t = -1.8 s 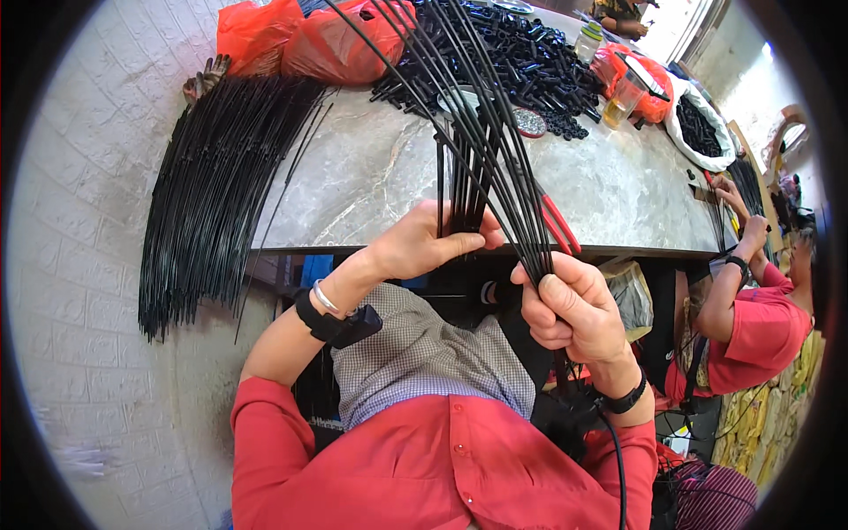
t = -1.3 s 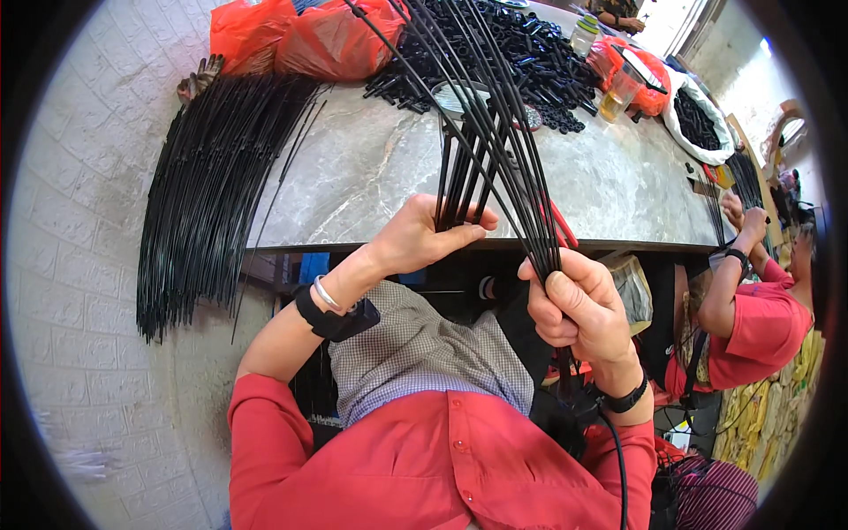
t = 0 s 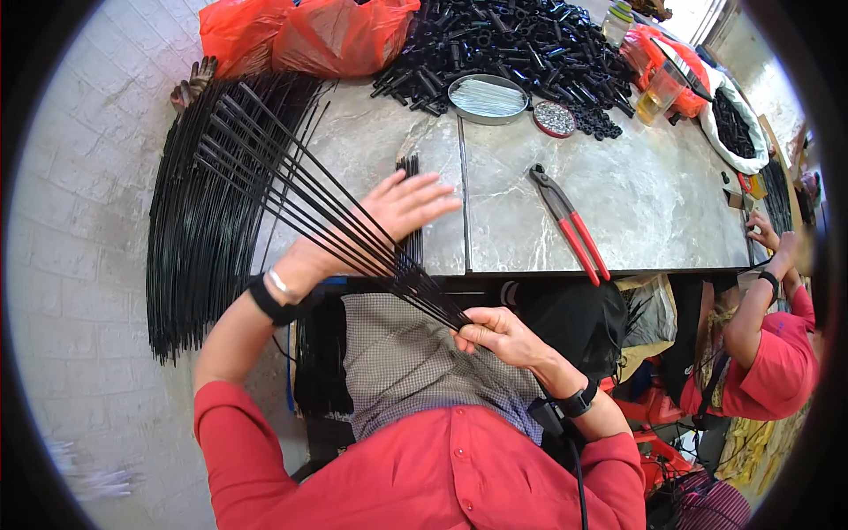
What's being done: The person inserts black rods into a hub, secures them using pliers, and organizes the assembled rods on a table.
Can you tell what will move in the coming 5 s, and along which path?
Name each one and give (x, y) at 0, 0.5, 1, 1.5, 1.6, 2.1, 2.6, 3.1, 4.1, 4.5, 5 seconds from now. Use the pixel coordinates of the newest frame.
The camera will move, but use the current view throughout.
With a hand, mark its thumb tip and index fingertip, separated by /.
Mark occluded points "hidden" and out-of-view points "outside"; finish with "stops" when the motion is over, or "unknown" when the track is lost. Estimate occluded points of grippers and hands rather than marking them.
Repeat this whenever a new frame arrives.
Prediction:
bundle of black hinged rods: (404, 272) (412, 261) (436, 256) (441, 251) (439, 250) (440, 259) (441, 256) (434, 262) stops
left hand: (416, 285)/(454, 201) (439, 284)/(460, 262) (446, 286)/(483, 273) (456, 290)/(486, 276) (456, 291)/(485, 276) (451, 297)/(480, 284) (448, 295)/(479, 282) stops
right hand: (461, 330)/(450, 335) (449, 299)/(440, 300) (468, 308)/(470, 286) (429, 192)/(459, 163) (425, 194)/(455, 165) (432, 196)/(449, 169) (455, 207)/(440, 180) (487, 105)/(487, 106) (476, 144)/(468, 142) (471, 143)/(463, 142) (469, 143)/(461, 144)

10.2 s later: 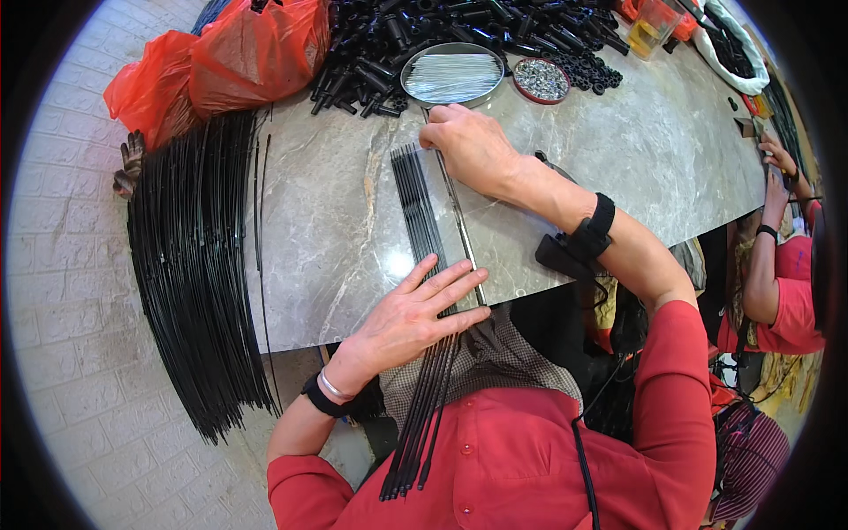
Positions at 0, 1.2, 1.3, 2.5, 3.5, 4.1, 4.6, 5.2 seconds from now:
right hand: (447, 143)/(432, 142) (448, 137)/(442, 135) (457, 135)/(452, 133) (453, 138)/(445, 137) (460, 144)/(441, 138) (459, 145)/(429, 140) (465, 147)/(428, 144) (453, 144)/(428, 140)

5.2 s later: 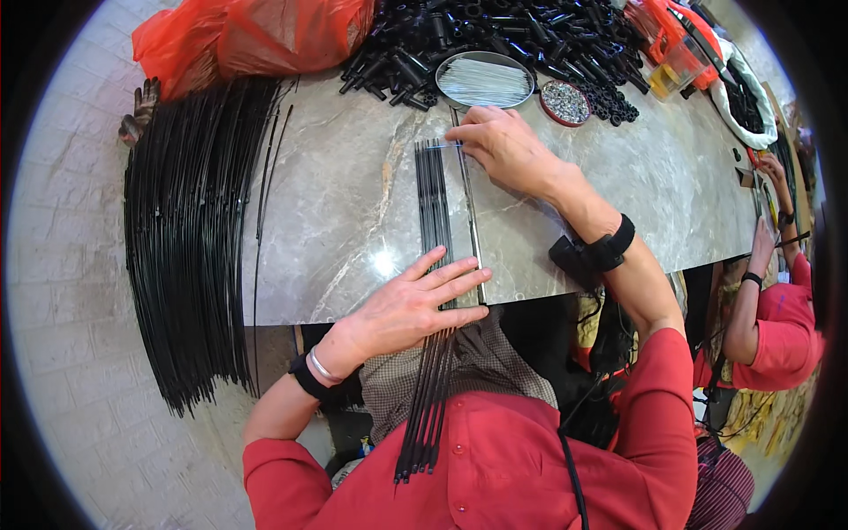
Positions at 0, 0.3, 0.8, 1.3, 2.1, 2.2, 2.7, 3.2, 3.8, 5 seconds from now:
right hand: (472, 146)/(448, 138) (464, 146)/(449, 142) (464, 145)/(449, 140) (473, 142)/(470, 134) (475, 141)/(470, 137) (473, 144)/(469, 139) stops

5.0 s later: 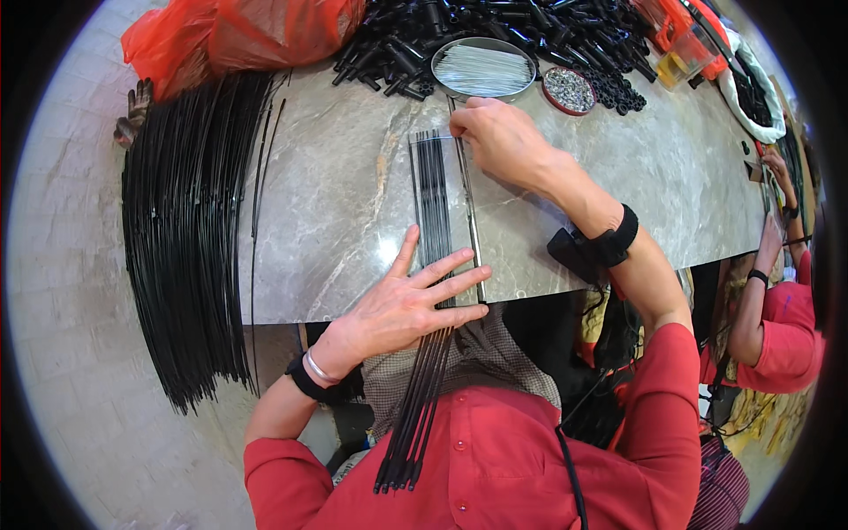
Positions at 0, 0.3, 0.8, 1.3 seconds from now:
thin silver wire: (433, 139) (446, 137) (451, 135) (443, 138)
right hand: (472, 131)/(465, 131) (479, 124)/(477, 121) (491, 128)/(488, 124) (472, 137)/(465, 129)

